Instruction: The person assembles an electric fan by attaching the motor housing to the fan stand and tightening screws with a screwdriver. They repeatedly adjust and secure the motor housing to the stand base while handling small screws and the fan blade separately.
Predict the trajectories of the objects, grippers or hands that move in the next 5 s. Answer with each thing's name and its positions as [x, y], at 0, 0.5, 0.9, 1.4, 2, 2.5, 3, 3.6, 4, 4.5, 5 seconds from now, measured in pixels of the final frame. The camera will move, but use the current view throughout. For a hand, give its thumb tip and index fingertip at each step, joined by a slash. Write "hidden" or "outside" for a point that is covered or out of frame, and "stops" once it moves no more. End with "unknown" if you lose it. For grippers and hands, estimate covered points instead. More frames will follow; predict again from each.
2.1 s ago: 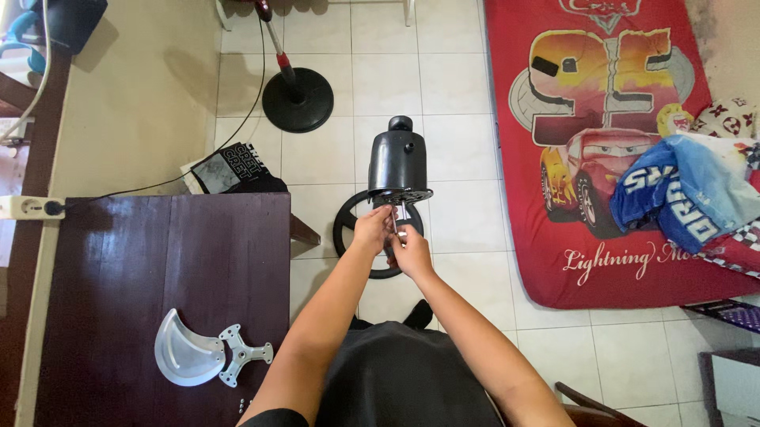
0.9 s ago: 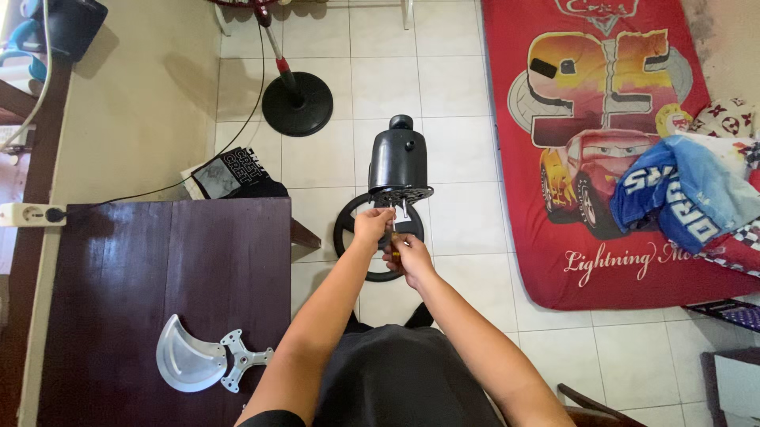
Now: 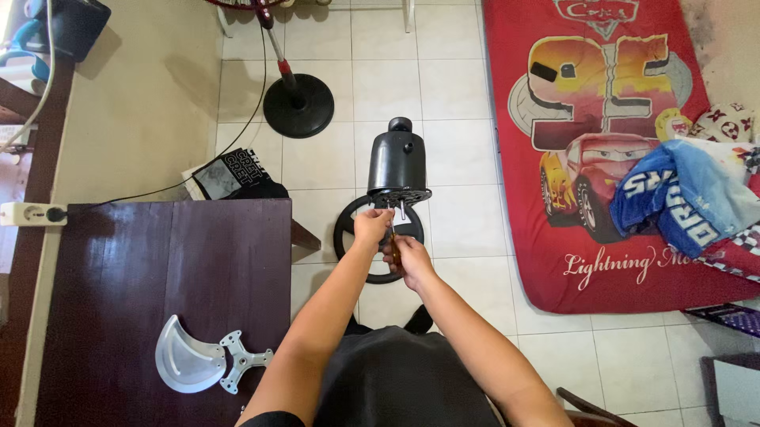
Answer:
left hand: [392, 211]/[391, 216] [375, 202]/[371, 206] [387, 179]/[364, 172] [397, 180]/[376, 181] stops

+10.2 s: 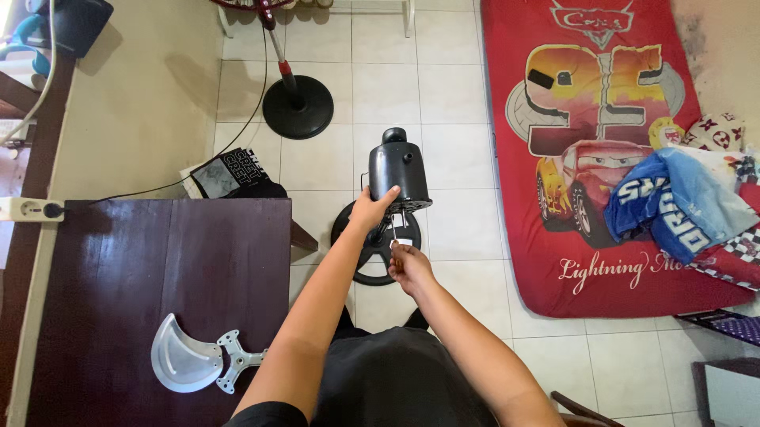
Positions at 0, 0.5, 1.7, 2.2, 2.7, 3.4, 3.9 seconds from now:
amber-handled screwdriver: [395, 243] [394, 243] [395, 241] [399, 238] [399, 239] [397, 242] [429, 225]
right hand: [394, 244]/[395, 249] [391, 246]/[393, 250] [395, 241]/[390, 250] [402, 238]/[394, 247] [403, 237]/[395, 246] [401, 239]/[395, 249] [427, 217]/[422, 222]

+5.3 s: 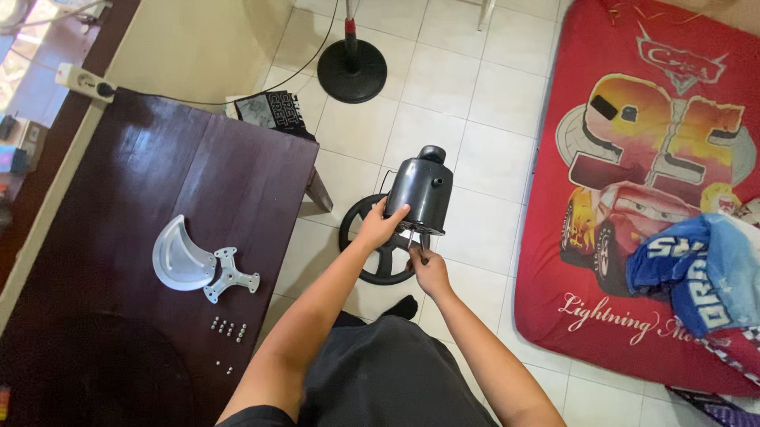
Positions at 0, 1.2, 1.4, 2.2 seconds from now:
amber-handled screwdriver: [420, 251] [244, 348] [240, 350] [249, 332]
black fan motor housing on stand: [420, 195] [376, 210] stops
left hand: [406, 208]/[388, 198] [234, 389]/[223, 379] [236, 395]/[222, 385] [218, 387]/[201, 377]
right hand: [410, 249]/[408, 261] [247, 355]/[247, 347] [246, 353]/[247, 346] [253, 339]/[254, 332]

